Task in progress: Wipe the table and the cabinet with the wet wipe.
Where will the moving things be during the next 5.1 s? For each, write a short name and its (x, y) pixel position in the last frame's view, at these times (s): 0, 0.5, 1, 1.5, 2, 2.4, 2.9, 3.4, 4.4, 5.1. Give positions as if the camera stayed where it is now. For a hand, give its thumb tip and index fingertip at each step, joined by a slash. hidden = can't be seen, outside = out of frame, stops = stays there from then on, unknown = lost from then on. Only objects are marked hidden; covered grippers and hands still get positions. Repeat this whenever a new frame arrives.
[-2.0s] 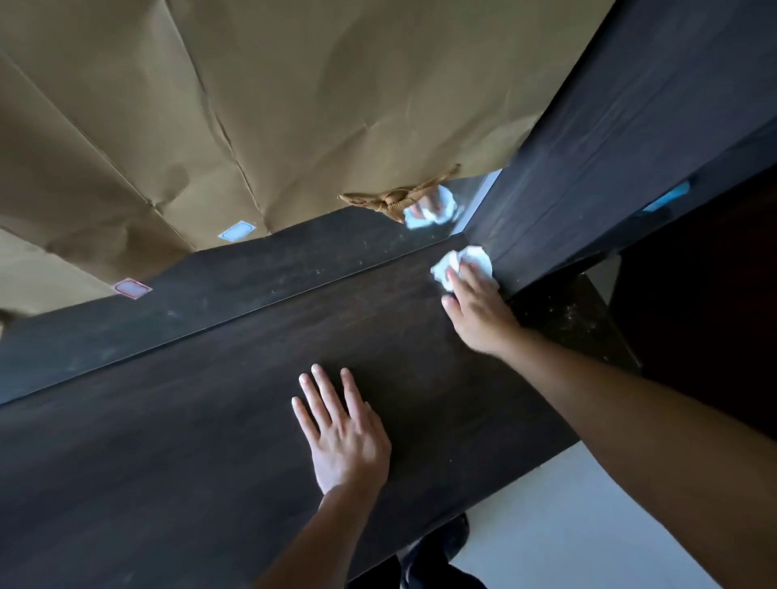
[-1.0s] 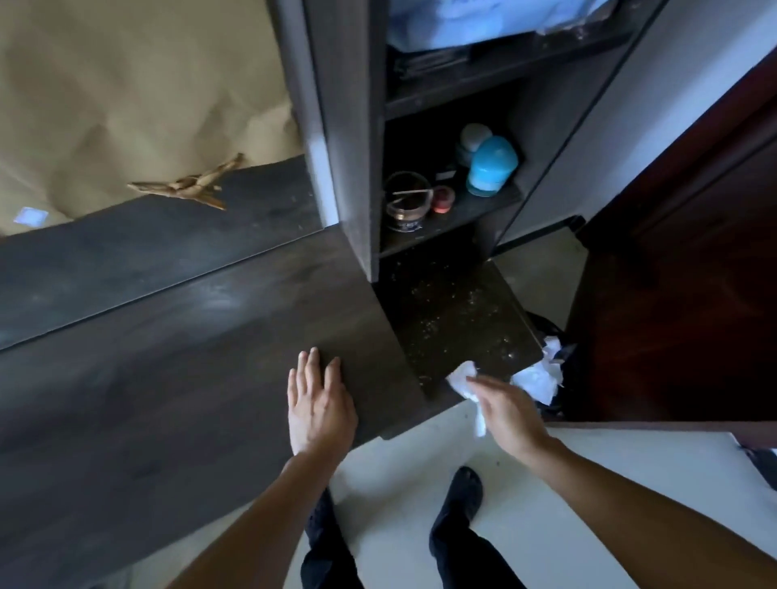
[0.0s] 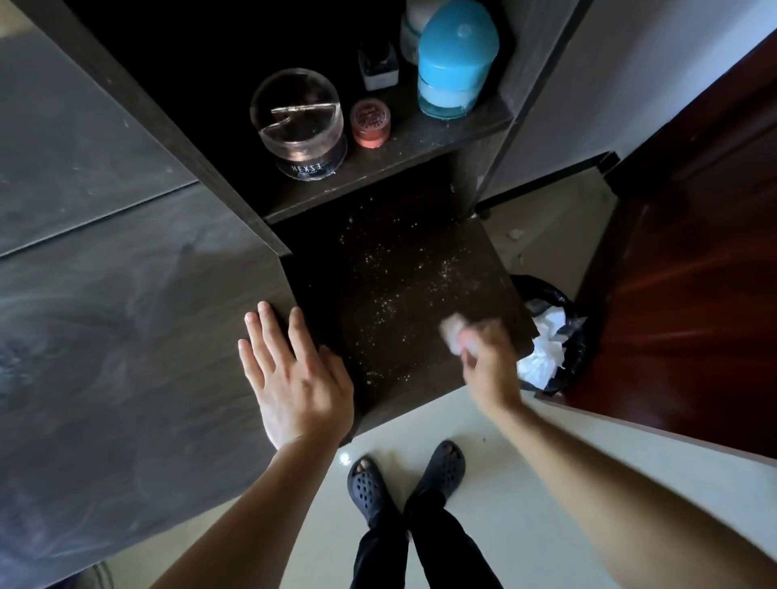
white wet wipe: (456, 333) (464, 325) (458, 327) (440, 263) (416, 258) (380, 263) (372, 278) (372, 260) (431, 300) (450, 331)
left hand: (320, 350)/(290, 313) (319, 348)/(290, 308) (320, 341)/(287, 306) (325, 343)/(291, 306) (323, 345)/(290, 307) (324, 348)/(291, 311) (323, 343)/(289, 306) (323, 340)/(289, 303) (319, 338)/(286, 301) (302, 353)/(287, 323)
right hand: (470, 353)/(462, 347) (445, 361)/(437, 333) (466, 372)/(441, 342) (443, 295)/(421, 272) (421, 286)/(399, 263) (393, 289)/(366, 275) (388, 296)/(357, 295) (396, 270)/(365, 272) (459, 305)/(433, 304) (467, 357)/(445, 342)

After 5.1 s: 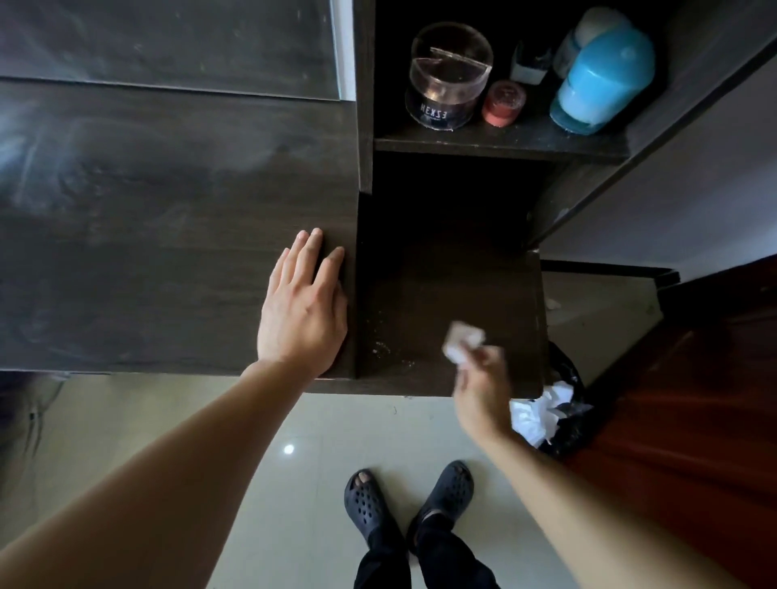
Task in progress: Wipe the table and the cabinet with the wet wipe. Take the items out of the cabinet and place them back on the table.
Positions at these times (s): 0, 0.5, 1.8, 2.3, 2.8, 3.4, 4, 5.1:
white wet wipe: (463, 342) (363, 328) (479, 369) (568, 458) (549, 411) (533, 407) (556, 432) hidden
clear round powder jar: (447, 77) (447, 77) (447, 77) (447, 77) (447, 77) (447, 77) (447, 77) (450, 55)
left hand: (334, 281)/(330, 251) (247, 319)/(238, 276) (257, 335)/(254, 289) (497, 378)/(498, 363) (522, 331)/(521, 304) (514, 328)/(512, 304) (454, 397)/(456, 384) (429, 108)/(436, 20)
right hand: (467, 374)/(453, 351) (378, 350)/(359, 332) (499, 399)/(480, 369) (576, 456)/(572, 448) (555, 425)/(553, 418) (544, 421)/(541, 424) (553, 452)/(544, 438) (490, 109)/(491, 79)

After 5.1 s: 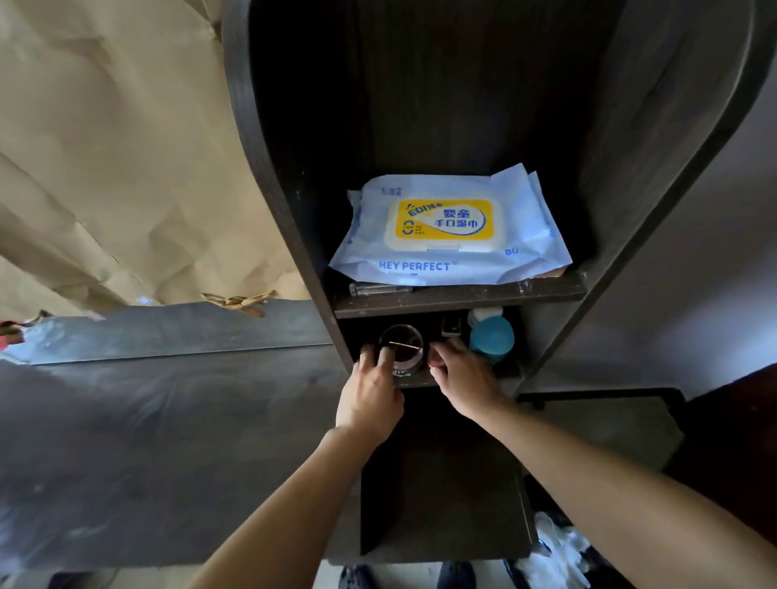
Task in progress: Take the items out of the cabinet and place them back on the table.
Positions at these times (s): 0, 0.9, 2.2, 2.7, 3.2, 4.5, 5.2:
clear round powder jar: (402, 349) (363, 447) outside outside (23, 383) hidden hidden
small red jar: (437, 362) (461, 439) (84, 433) (49, 392) (58, 382) (62, 377) (62, 377)
left hand: (391, 388)/(390, 342) (365, 461)/(365, 406) outside outside outside/(13, 358) (219, 516)/(240, 499) (390, 402)/(399, 395)
right hand: (431, 365)/(432, 344) (454, 458)/(452, 436) (42, 448)/(57, 428) (9, 397)/(28, 380) (28, 391)/(32, 380) outside/(348, 574) (464, 394)/(480, 354)

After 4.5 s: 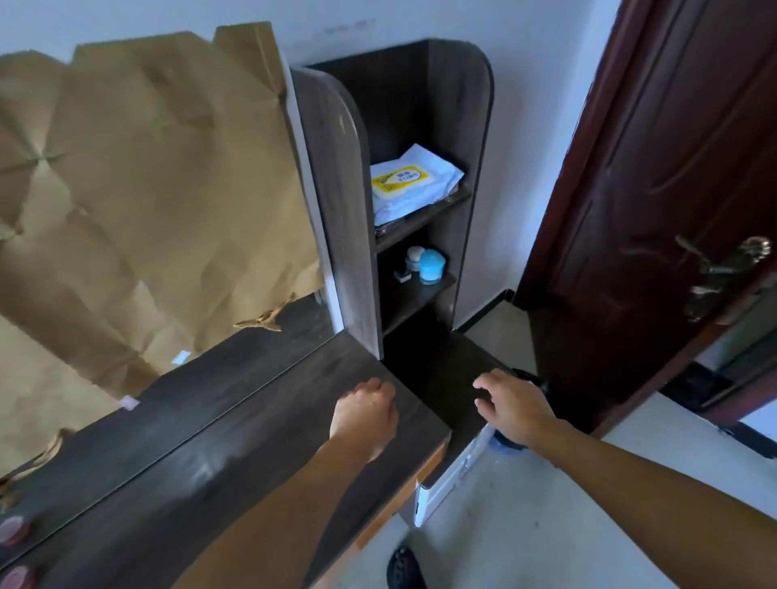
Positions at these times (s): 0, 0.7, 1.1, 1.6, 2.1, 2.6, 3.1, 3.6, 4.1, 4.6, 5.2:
small square glass bottle: (402, 274) (402, 274) (402, 274) (407, 280) (414, 335) (299, 538) outside outside (102, 532) (87, 534) (87, 534)
blue capped bottle: (431, 266) (431, 266) (427, 276) (470, 304) (457, 332) (363, 441) (240, 514) (164, 501) (142, 487) (135, 487) (135, 487)
left hand: (394, 397)/(392, 391) (420, 308)/(418, 308) (414, 295)/(409, 293) (419, 277)/(414, 263) (420, 329)/(416, 319) (304, 542)/(299, 536) outside outside (74, 539)/(83, 512) (106, 540)/(106, 522) (348, 461)/(349, 453)
right hand: (476, 397)/(474, 383) (451, 283)/(443, 259) (445, 275)/(426, 254) (485, 299)/(465, 281) (473, 331)/(449, 312) (381, 454)/(348, 436) (248, 533)/(210, 519) (156, 519)/(124, 499) (122, 511)/(104, 478) (194, 474)/(198, 454) (429, 428)/(426, 410)

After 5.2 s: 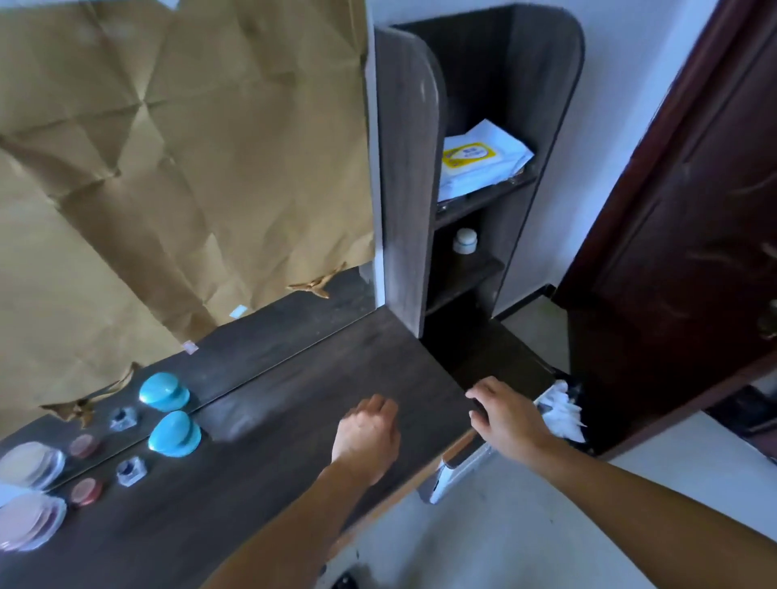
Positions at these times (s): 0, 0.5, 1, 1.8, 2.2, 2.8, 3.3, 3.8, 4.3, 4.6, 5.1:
white cream jar: (465, 240) (465, 240) (465, 240) (473, 258) (487, 295) (368, 383) (254, 397) (247, 405) stops
left hand: (390, 434)/(391, 426) (473, 330)/(473, 323) (474, 298)/(470, 283) (472, 322)/(450, 294) (472, 338)/(464, 333) (346, 488)/(340, 492) (238, 473)/(234, 478) (270, 500)/(250, 482) (260, 422)/(261, 419) (357, 370)/(355, 368) (510, 215)/(505, 203)
right hand: (472, 413)/(469, 396) (526, 339)/(524, 324) (510, 276)/(505, 260) (482, 267)/(472, 252) (494, 306)/(481, 285) (379, 397)/(354, 374) (256, 403)/(236, 385) (250, 417)/(228, 390) (320, 379)/(316, 361) (406, 334)/(398, 326) (541, 193)/(535, 179)

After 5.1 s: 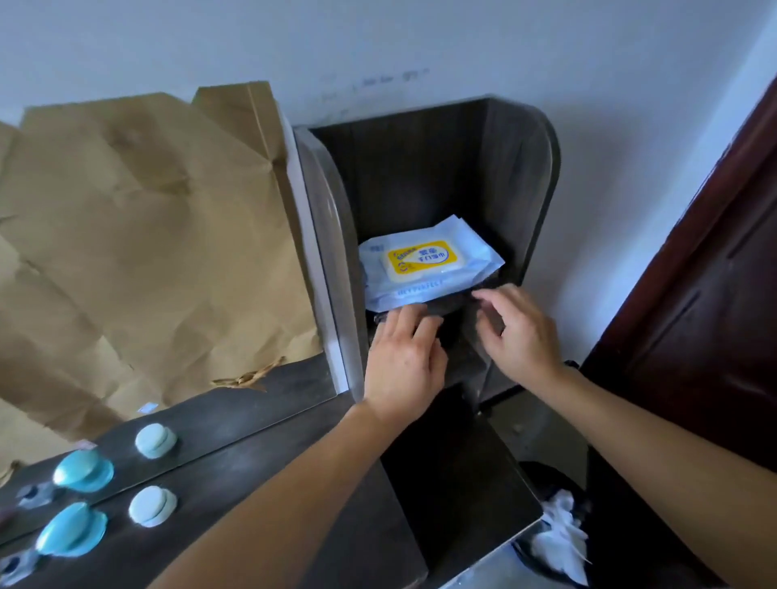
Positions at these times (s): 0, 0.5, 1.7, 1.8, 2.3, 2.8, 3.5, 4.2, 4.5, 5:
blue and yellow wet wipes pack: (426, 262) (427, 259) (358, 528) (313, 568) outside outside outside outside hidden hidden
large pink box: hidden hidden (489, 272) (489, 272) (489, 272) (489, 272) (489, 272) (489, 272) (489, 272) (474, 234)
left hand: (433, 342)/(434, 323) (440, 280)/(413, 246) (291, 558)/(291, 580) outside outside outside outside (382, 458)/(385, 446) (438, 331)/(432, 312) (437, 271)/(427, 251)
right hand: (485, 312)/(479, 294) (457, 228)/(480, 240) (356, 451)/(387, 461) (308, 489)/(344, 492) outside outside outside/(75, 578) (470, 421)/(469, 407) (499, 304)/(498, 286) (456, 275)/(467, 245)

